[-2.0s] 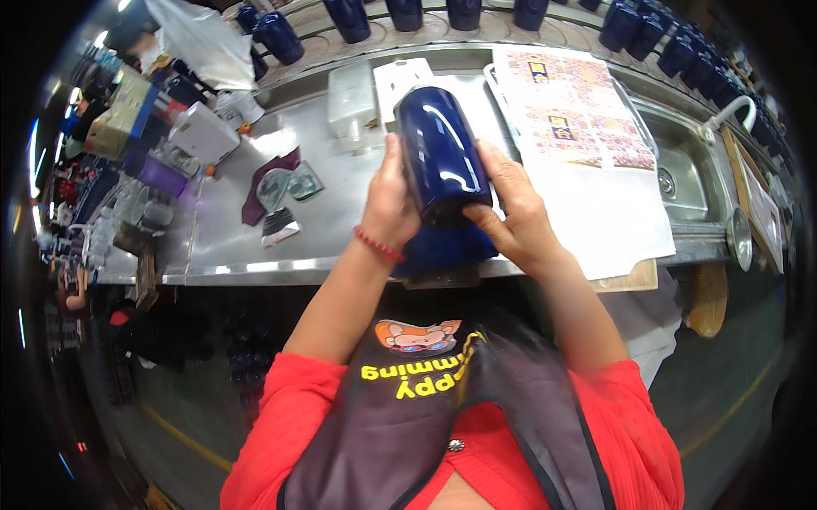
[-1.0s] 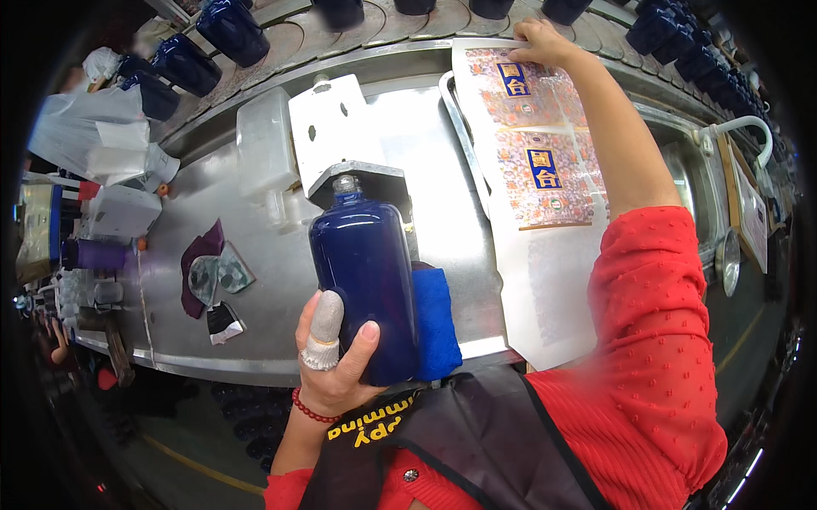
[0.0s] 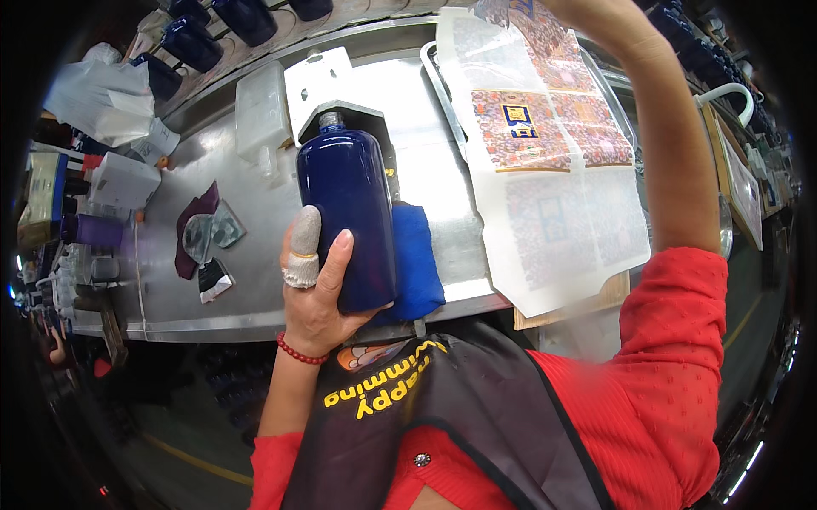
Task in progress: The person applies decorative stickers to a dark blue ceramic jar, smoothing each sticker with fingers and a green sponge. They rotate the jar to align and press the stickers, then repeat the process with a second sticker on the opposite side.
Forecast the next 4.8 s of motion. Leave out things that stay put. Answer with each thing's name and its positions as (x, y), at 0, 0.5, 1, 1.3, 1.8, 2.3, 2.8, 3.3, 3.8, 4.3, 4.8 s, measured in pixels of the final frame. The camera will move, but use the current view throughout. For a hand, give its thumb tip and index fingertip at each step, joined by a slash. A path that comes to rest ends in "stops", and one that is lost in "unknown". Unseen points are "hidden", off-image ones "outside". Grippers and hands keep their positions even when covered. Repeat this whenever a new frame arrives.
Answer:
floral sticker with blue and gold label: (513, 11) (502, 78) (499, 68) (499, 53) (392, 341) (353, 232) (353, 222) (349, 217) (337, 219) stops
left hand: (387, 297)/(349, 231) (382, 300)/(309, 221) (384, 304)/(312, 222) (366, 249)/(296, 157) (284, 232)/(312, 211) (291, 184)/(296, 192) (298, 172)/(306, 175) (292, 169)/(298, 177) (340, 272)/(313, 173) (346, 288)/(311, 175) (349, 281)/(311, 166)
right hand: outside (523, 65)/(534, 64) (516, 49)/(524, 42) (499, 23)/(521, 12) (477, 239)/(539, 194) (369, 155)/(390, 146) (383, 155)/(403, 160) (382, 151)/(401, 157) (387, 240)/(374, 159) (387, 272)/(381, 159) (392, 258)/(377, 150)

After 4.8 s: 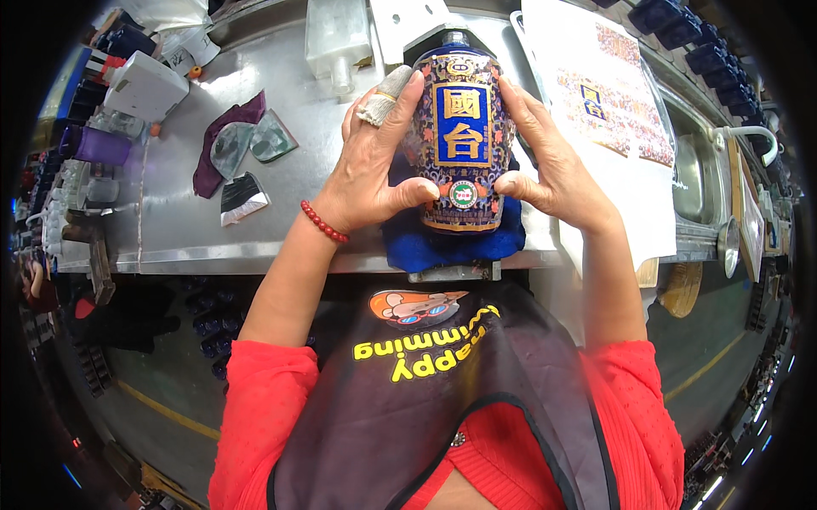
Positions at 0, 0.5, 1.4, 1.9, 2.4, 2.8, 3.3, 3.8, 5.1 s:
left hand: (444, 206)/(420, 78) (443, 191)/(416, 74) (442, 228)/(431, 95) (438, 232)/(436, 92) (441, 223)/(422, 102) (439, 221)/(410, 91) (446, 220)/(414, 81) (443, 210)/(405, 76) (433, 230)/(415, 80)
right hand: (485, 192)/(497, 82) (488, 197)/(501, 76) (495, 227)/(503, 88) (495, 238)/(498, 88) (497, 242)/(505, 87) (501, 236)/(506, 87) unknown

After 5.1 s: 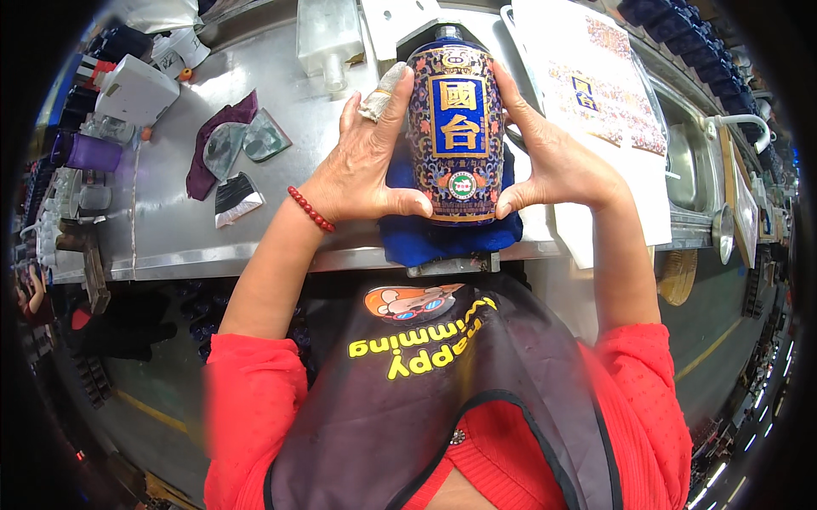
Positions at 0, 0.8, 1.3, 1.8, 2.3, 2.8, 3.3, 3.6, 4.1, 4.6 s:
floral sticker with blue and gold label: (457, 122) (459, 127) (467, 120) (441, 119) (424, 127) (427, 109) (438, 108) (430, 108) (468, 135) (448, 142)
green squeegee: hidden (478, 141) (465, 239) (489, 121) (523, 122) (530, 152) (525, 143) (498, 139) (516, 153) (499, 144)
left hand: (430, 224)/(409, 75) (453, 245)/(398, 118) (455, 230)/(403, 123) (477, 225)/(450, 119) (459, 238)/(397, 126) (446, 209)/(487, 170) (464, 230)/(458, 136) (464, 230)/(446, 131) (486, 157)/(483, 80) (489, 99)/(486, 66)
right hand: (494, 224)/(496, 63) (492, 147)/(493, 118) (481, 248)/(482, 241) (491, 97)/(495, 97) (526, 95)/(519, 99) (542, 131)/(532, 130) (530, 120)/(524, 114) (498, 116)/(495, 110) (519, 133)/(516, 130) (497, 124)/(495, 121)

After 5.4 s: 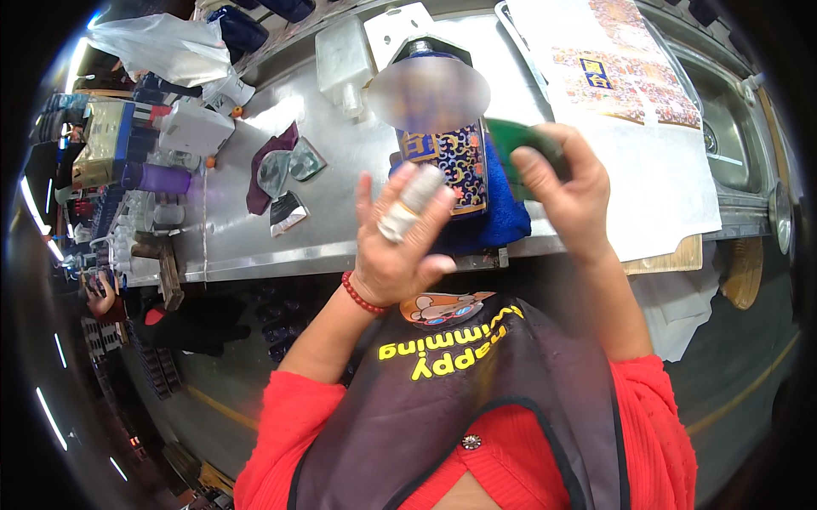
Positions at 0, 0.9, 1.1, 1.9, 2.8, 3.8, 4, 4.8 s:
floral sticker with blue and gold label: (426, 147) (429, 127) (430, 126) (436, 125) (425, 138) (420, 125) (419, 133) (417, 110)
green squeegee: (521, 153) (470, 215) (474, 260) (486, 210) (466, 96) (521, 120) (454, 85) (533, 142)
left hand: (461, 262)/(450, 188) (446, 222)/(405, 151) (453, 221)/(402, 142) (454, 217)/(391, 140) (469, 233)/(393, 139) (429, 146)/(417, 61) (404, 144)/(390, 73) (472, 234)/(472, 148)
right hand: (511, 150)/(515, 131) (500, 229)/(490, 220) (496, 254)/(477, 249) (511, 223)/(484, 209) (463, 79)/(467, 60) (518, 93)/(518, 83) (451, 70)/(450, 41) (537, 125)/(531, 106)

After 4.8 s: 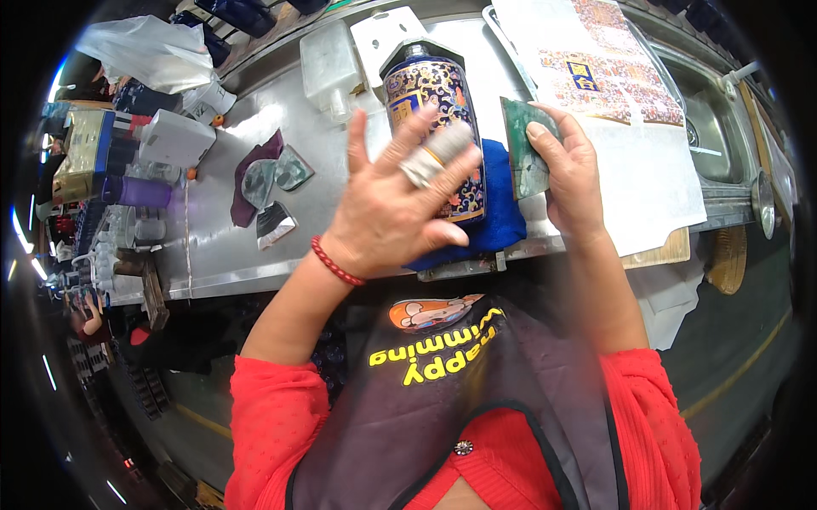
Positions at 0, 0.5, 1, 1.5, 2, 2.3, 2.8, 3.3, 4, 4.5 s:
floral sticker with blue and gold label: (415, 115) (419, 132) (429, 130) (440, 127) (446, 127) (450, 126) (453, 123) (440, 130) (435, 131) (444, 134)
green squeegee: (527, 145) (461, 269) (478, 271) (486, 230) (494, 198) (493, 219) (523, 184) (517, 187) (517, 190) (520, 182)
left hand: (474, 239)/(469, 153) (440, 219)/(391, 152) (445, 223)/(400, 147) (456, 231)/(392, 145) (431, 214)/(393, 140) (454, 232)/(383, 142) (479, 248)/(437, 171) (465, 262)/(394, 169) (465, 181)/(388, 95) (414, 167)/(391, 117)
right hand: (531, 128)/(524, 109) (485, 270)/(467, 266) (499, 266)/(479, 263) (503, 242)/(490, 228) (499, 213)/(497, 190) (500, 231)/(483, 208) (525, 163)/(525, 161) (518, 161)/(516, 164) (516, 169)/(516, 169) (514, 161)/(524, 154)

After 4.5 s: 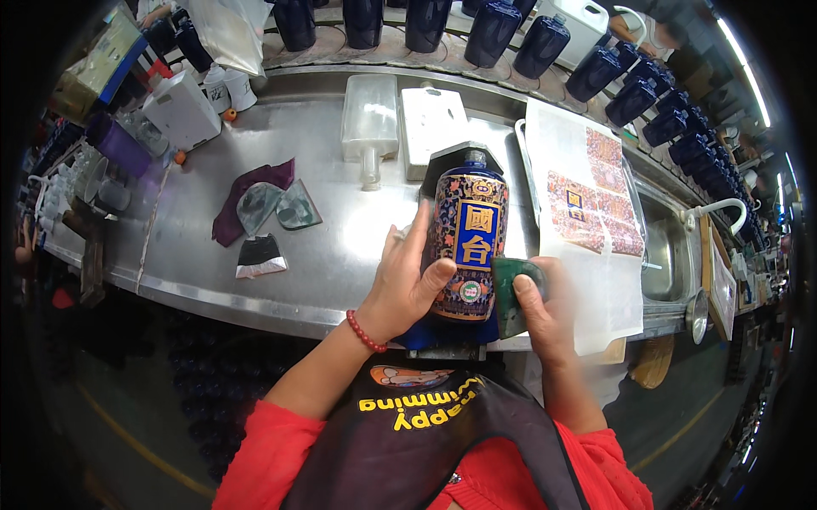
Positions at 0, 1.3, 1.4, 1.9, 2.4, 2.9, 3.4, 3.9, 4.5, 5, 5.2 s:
floral sticker with blue and gold label: (476, 240) (478, 237) (471, 231) (478, 239) (487, 232) (489, 237) stops
green squeegee: (516, 292) (499, 174) (454, 243) (487, 217) (474, 265) (519, 238) (521, 304) (493, 316) (516, 301) (511, 295) (509, 299)
left hand: (454, 265)/(423, 201) (460, 322)/(418, 232) (460, 323)/(419, 234) (461, 314)/(435, 241) (465, 320)/(421, 241) (464, 319)/(420, 241) (461, 308)/(421, 231) (466, 298)/(426, 227) (452, 293)/(422, 230) (510, 331)/(486, 243) (504, 333)/(460, 235)
right hand: (518, 275)/(524, 269) (491, 187)/(488, 167) (471, 244)/(463, 237) (487, 236)/(489, 219) (490, 266)/(483, 257) (514, 262)/(519, 234) (505, 313)/(515, 293) (495, 331)/(495, 310) (525, 291)/(517, 287) (517, 286)/(513, 283) (513, 288)/(509, 284)

